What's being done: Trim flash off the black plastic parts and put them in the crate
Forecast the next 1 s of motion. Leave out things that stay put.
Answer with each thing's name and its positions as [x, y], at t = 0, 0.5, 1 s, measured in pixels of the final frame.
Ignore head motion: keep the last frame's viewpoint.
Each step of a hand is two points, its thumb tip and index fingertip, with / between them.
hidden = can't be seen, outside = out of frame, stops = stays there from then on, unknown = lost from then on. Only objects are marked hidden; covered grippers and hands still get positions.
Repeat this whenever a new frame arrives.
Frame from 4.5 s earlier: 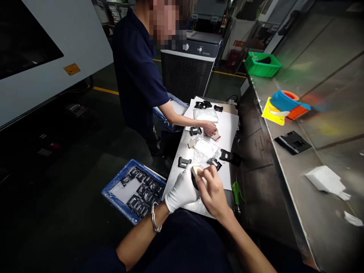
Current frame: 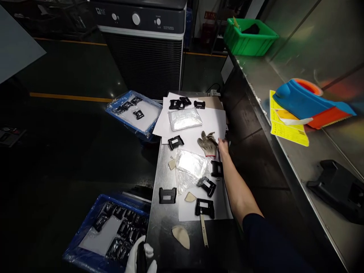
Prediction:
black plastic part: [141, 258] [140, 258] outside
left hand: [152, 251]/[145, 236] [156, 259]/[149, 231] outside
right hand: [216, 133]/[217, 133] [225, 211]/[223, 217] [237, 243]/[248, 237]

